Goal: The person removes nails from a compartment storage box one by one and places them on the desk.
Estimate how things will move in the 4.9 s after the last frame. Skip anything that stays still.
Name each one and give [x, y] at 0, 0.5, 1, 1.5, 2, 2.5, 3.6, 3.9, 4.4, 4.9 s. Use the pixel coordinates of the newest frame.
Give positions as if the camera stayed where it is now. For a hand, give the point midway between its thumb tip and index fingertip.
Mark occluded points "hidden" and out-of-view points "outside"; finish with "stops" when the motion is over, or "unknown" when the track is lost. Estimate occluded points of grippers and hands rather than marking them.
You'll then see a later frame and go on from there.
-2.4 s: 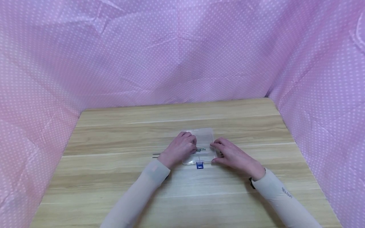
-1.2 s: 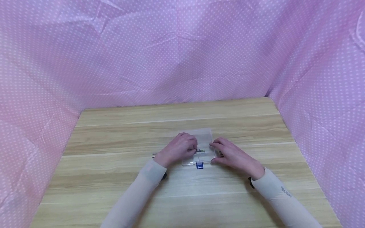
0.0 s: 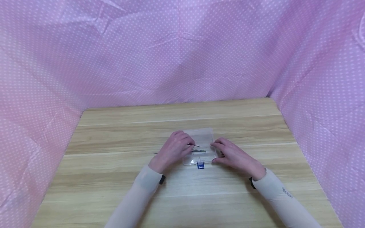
dark metal nail: [192, 145] [188, 144] [180, 144] [172, 146] [164, 147] [159, 151] [160, 159] stops
left hand: [193, 147] [189, 145] [180, 146] [171, 147] [164, 150] [158, 153] [158, 161] stops

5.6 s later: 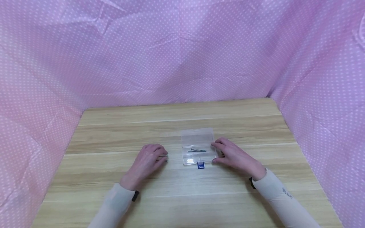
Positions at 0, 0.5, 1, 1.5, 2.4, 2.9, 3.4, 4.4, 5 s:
left hand: [165, 158] [177, 154] [189, 152] [197, 152] [198, 152] [197, 152] [197, 151] [197, 150] [195, 148]

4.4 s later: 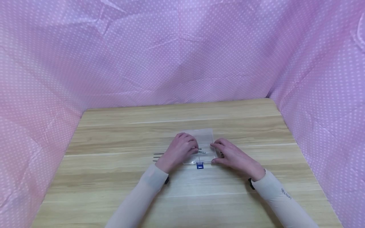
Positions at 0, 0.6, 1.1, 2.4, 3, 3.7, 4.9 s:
dark metal nail: [194, 149] [193, 147] [189, 145] [173, 147] [168, 151] [163, 157] [159, 163]
left hand: [197, 150] [195, 149] [190, 147] [174, 148] [169, 153] [164, 159] [159, 165]

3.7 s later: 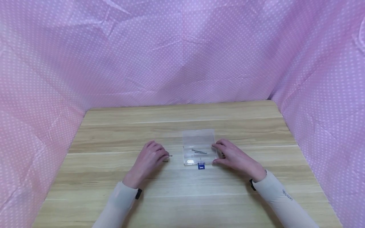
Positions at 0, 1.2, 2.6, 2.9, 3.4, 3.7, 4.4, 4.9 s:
dark metal nail: [165, 156] [162, 163] [160, 165] [159, 165] [158, 165] [157, 165] stops
left hand: [166, 158] [161, 165] [159, 167] [160, 167] [166, 161] [173, 156] [195, 152] [200, 152]

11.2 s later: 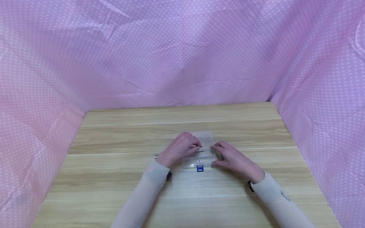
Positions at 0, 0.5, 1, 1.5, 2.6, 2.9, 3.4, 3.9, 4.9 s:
dark metal nail: [196, 146] [192, 146] [183, 148] [174, 151] [162, 159] [160, 163] [158, 166] [159, 170] [158, 170]
left hand: [200, 149] [195, 149] [186, 150] [177, 154] [164, 163] [162, 166] [159, 169] [161, 173] [160, 172]

